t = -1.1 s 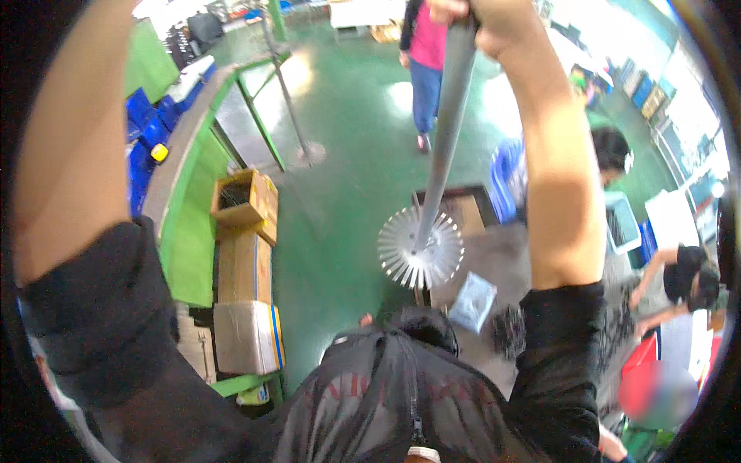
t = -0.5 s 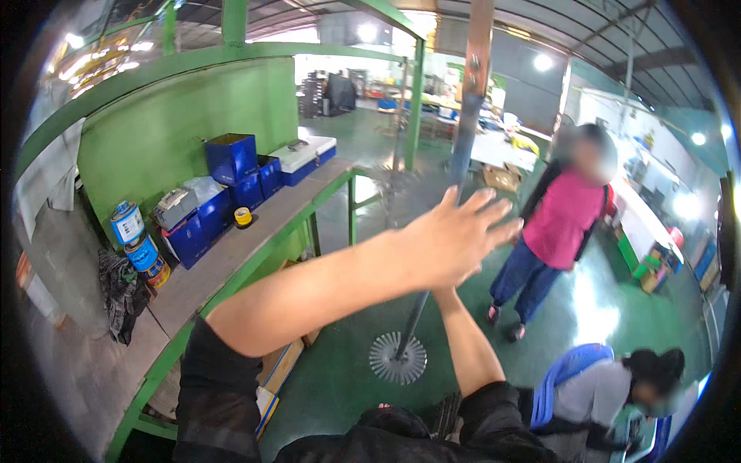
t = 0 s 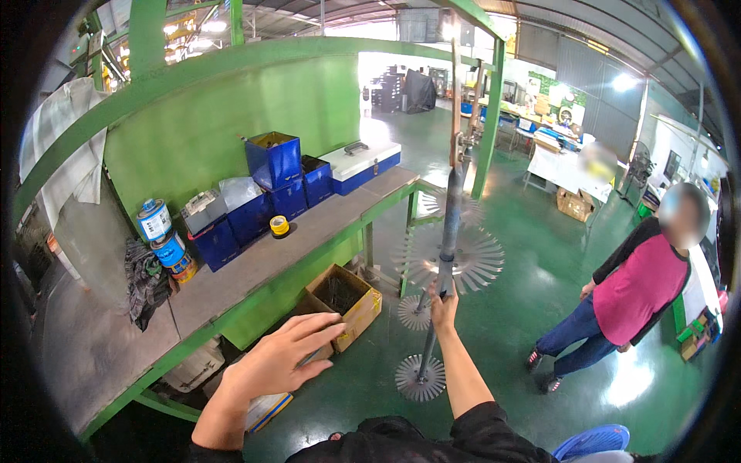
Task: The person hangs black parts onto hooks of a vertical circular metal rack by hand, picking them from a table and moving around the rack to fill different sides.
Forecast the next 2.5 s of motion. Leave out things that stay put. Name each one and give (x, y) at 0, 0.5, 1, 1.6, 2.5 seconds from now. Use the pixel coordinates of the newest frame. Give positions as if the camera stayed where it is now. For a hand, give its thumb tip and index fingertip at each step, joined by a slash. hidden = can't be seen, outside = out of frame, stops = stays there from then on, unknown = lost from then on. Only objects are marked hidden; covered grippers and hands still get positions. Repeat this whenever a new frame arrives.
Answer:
empty metal rack with spoked discs: (441, 295) (423, 304) (414, 281) hidden hidden
left hand: (331, 367)/(345, 328) (285, 394)/(284, 367) (278, 449)/(268, 430) outside unknown
right hand: (432, 285)/(437, 280) (415, 280)/(419, 274) (400, 279)/(418, 268) (255, 419)/(253, 414) unknown

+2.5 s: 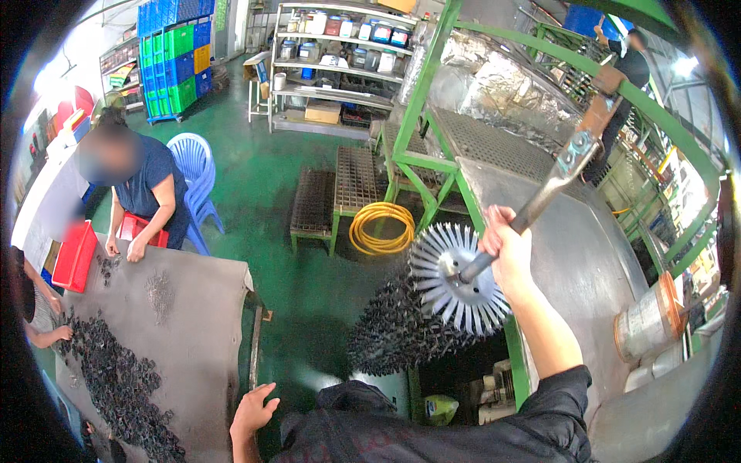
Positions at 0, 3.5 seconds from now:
left hand: (277, 400)/(273, 384) outside

